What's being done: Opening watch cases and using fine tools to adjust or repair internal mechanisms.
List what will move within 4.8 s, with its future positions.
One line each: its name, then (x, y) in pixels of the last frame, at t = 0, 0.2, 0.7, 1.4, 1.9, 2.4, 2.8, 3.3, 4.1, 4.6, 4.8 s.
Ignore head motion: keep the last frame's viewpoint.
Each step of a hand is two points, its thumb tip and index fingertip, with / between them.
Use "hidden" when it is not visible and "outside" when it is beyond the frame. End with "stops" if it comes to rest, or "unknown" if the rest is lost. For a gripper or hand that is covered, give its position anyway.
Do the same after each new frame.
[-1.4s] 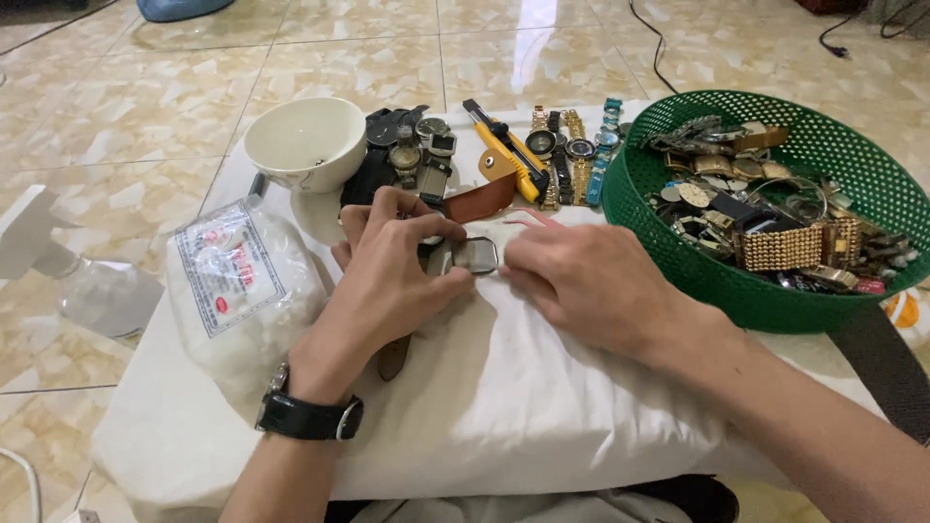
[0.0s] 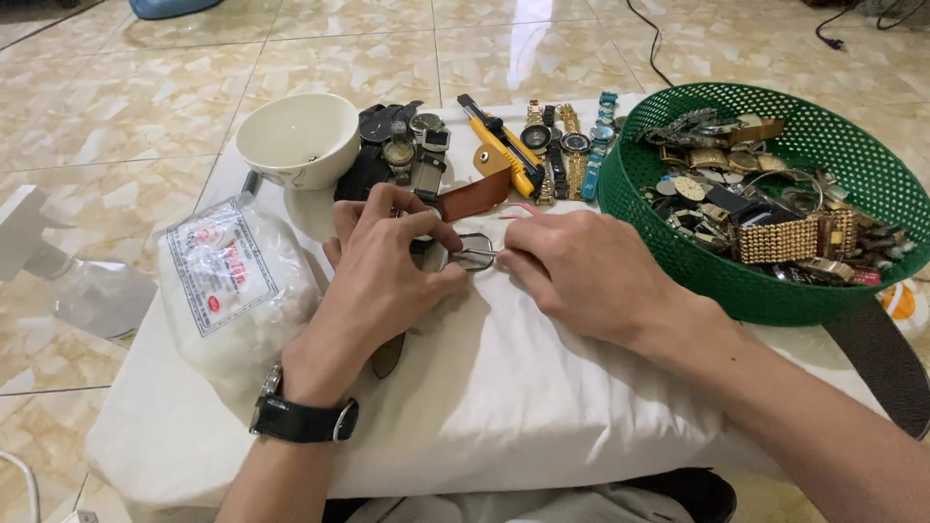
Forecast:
metal tweezers with cotton wad: (485, 254) (487, 253) (488, 249) (492, 260) (498, 248) (503, 243) (501, 255) (498, 243) (508, 245) (494, 259) (499, 240)
left hand: (463, 282)/(455, 260) (464, 279)/(454, 264) (466, 284)/(454, 246) (478, 279)/(452, 253) (486, 276)/(467, 235) (481, 276)/(465, 233) (484, 279)/(470, 237) (483, 279)/(467, 234) (476, 279)/(470, 236) (482, 269)/(470, 234) (485, 259)/(473, 223)
right hand: (510, 257)/(526, 259) (514, 258)/(527, 256) (508, 248)/(529, 254) (505, 258)/(523, 274) (514, 247)/(527, 266) (531, 245)/(545, 260) (523, 262)/(541, 270) (521, 248)/(536, 260) (530, 253)/(548, 258) (520, 267)/(522, 273) (516, 238)/(520, 256)

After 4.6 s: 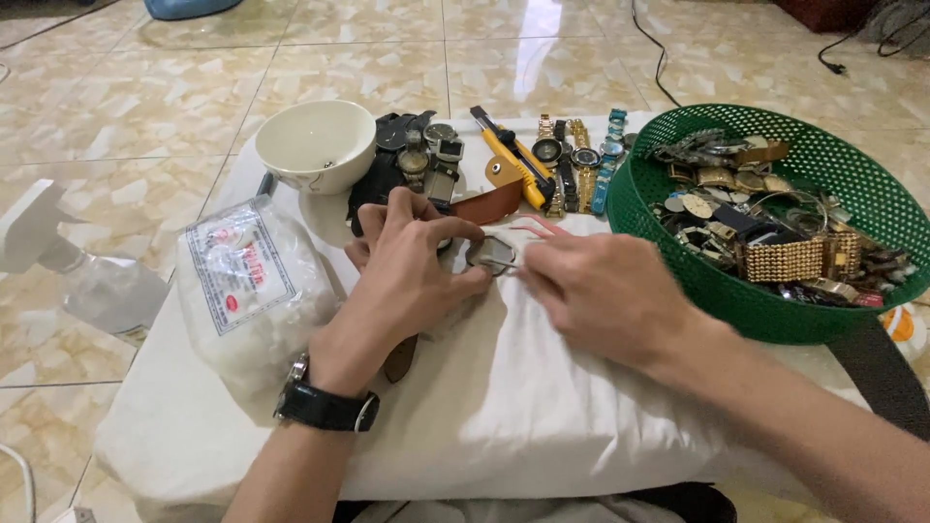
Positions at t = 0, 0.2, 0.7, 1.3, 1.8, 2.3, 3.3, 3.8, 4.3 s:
metal tweezers with cotton wad: (504, 264) (510, 246) (537, 270) (526, 266) (517, 259) (513, 270) (504, 246) (504, 255) (492, 253)
left hand: (493, 274)/(481, 239) (495, 265)/(483, 228) (500, 270)/(482, 235) (499, 276)/(481, 241) (499, 273)/(481, 243) (501, 273)/(482, 241) (498, 281)/(464, 266) (501, 277)/(465, 263) (498, 275)/(464, 256)
right hand: (530, 274)/(532, 279) (527, 244)/(530, 262) (555, 273)/(554, 283) (552, 270)/(557, 286) (528, 264)/(538, 276) (539, 272)/(544, 284) (526, 250)/(545, 263) (522, 253)/(537, 264) (518, 256)/(532, 261)

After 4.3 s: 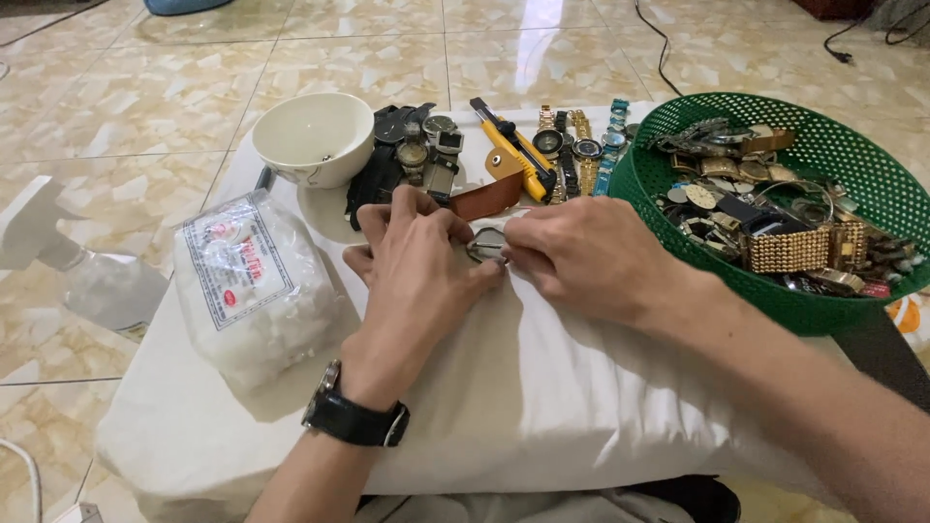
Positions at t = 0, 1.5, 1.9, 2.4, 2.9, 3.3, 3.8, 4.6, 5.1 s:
metal watch case back: (487, 245) (486, 251) (491, 272) (504, 216) (502, 180) (529, 207) (516, 208) stops
metal tweezers with cotton wad: (493, 248) (572, 244) (575, 246) (587, 230) (583, 230) (587, 231) (579, 232) (574, 241) (574, 232)
left hand: (498, 270)/(464, 251) (482, 278)/(474, 238) (481, 271)/(474, 260) (473, 204)/(481, 194) (493, 172)/(513, 188) (515, 197)/(526, 220) (506, 200)/(508, 213) (512, 202)/(523, 211) (510, 205)/(521, 212)
right hand: (518, 251)/(532, 256) (562, 246)/(553, 237) (564, 246)/(555, 239) (582, 229)/(578, 236) (575, 235)/(576, 237) (580, 234)/(580, 234) (577, 236)/(575, 236) (573, 245)/(564, 239) (580, 237)/(574, 239)

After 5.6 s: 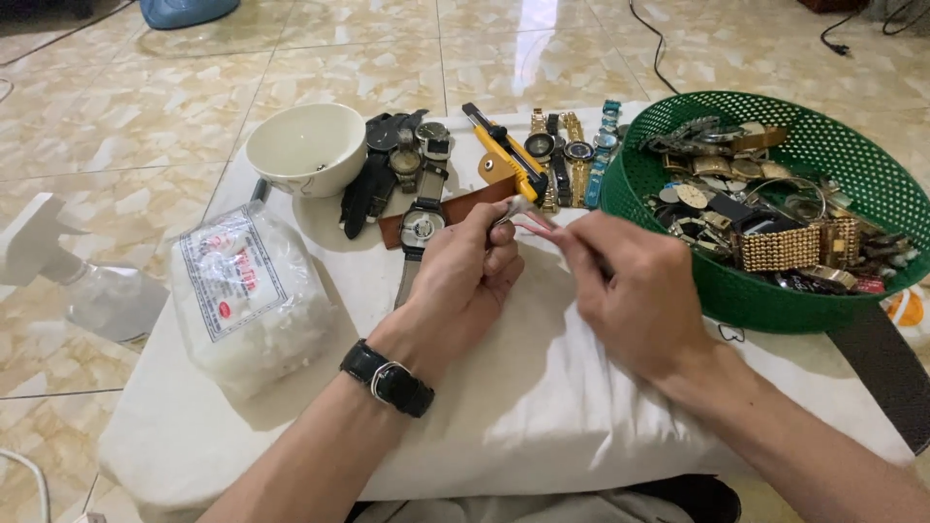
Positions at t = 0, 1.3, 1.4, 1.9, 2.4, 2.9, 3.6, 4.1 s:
metal tweezers with cotton wad: (559, 231) (563, 238) (561, 238) (561, 244) (563, 242) (560, 252) (565, 238) (569, 241)
right hand: (563, 237)/(559, 239) (560, 241)/(557, 238) (558, 245)/(553, 235) (559, 248)/(556, 240) (560, 248)/(555, 238) (552, 256)/(556, 257) (566, 241)/(563, 240) (571, 239)/(566, 239)

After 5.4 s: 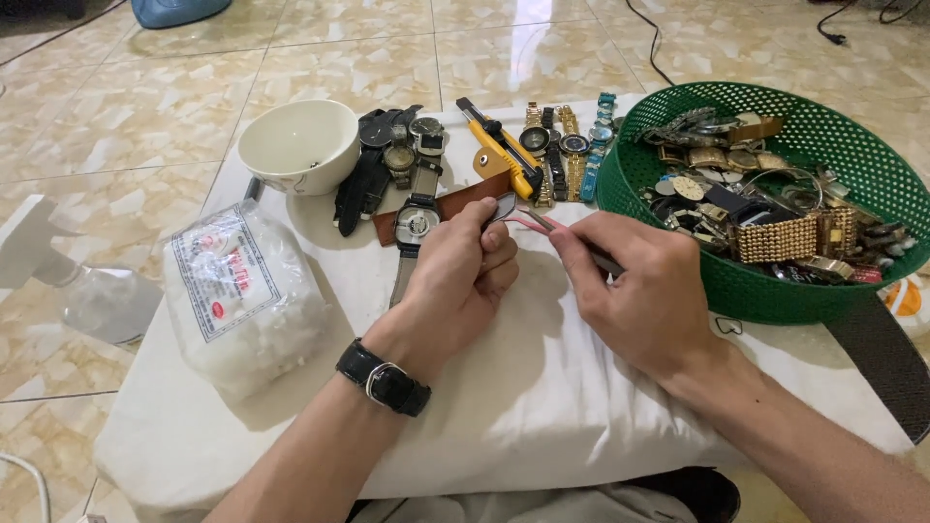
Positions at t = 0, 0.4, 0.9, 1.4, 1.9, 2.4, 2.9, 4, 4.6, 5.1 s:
left hand: (487, 204)/(485, 223) (488, 203)/(484, 224) (488, 202)/(486, 225) (486, 202)/(484, 226) (489, 203)/(487, 225) (488, 202)/(486, 223) (490, 200)/(493, 226) (498, 199)/(498, 221) (498, 200)/(498, 217) (499, 199)/(501, 214)

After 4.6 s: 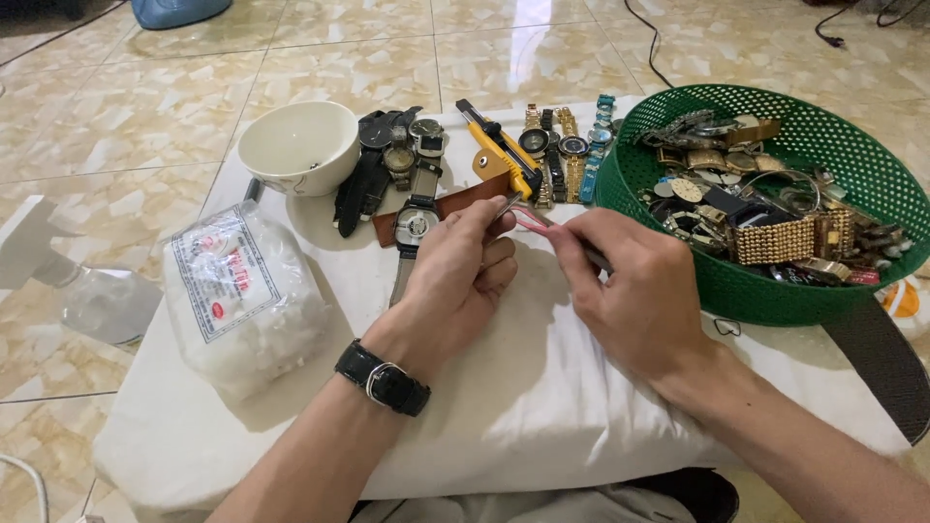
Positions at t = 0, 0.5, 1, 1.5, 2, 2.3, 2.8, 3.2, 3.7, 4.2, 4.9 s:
left hand: (497, 201)/(497, 218) (498, 200)/(501, 215) (496, 200)/(496, 211) (494, 199)/(496, 211) (493, 201)/(499, 206) (493, 199)/(506, 192) (495, 199)/(508, 194) (495, 199)/(504, 197) (496, 198)/(505, 201) (497, 195)/(517, 188) (497, 199)/(493, 213)

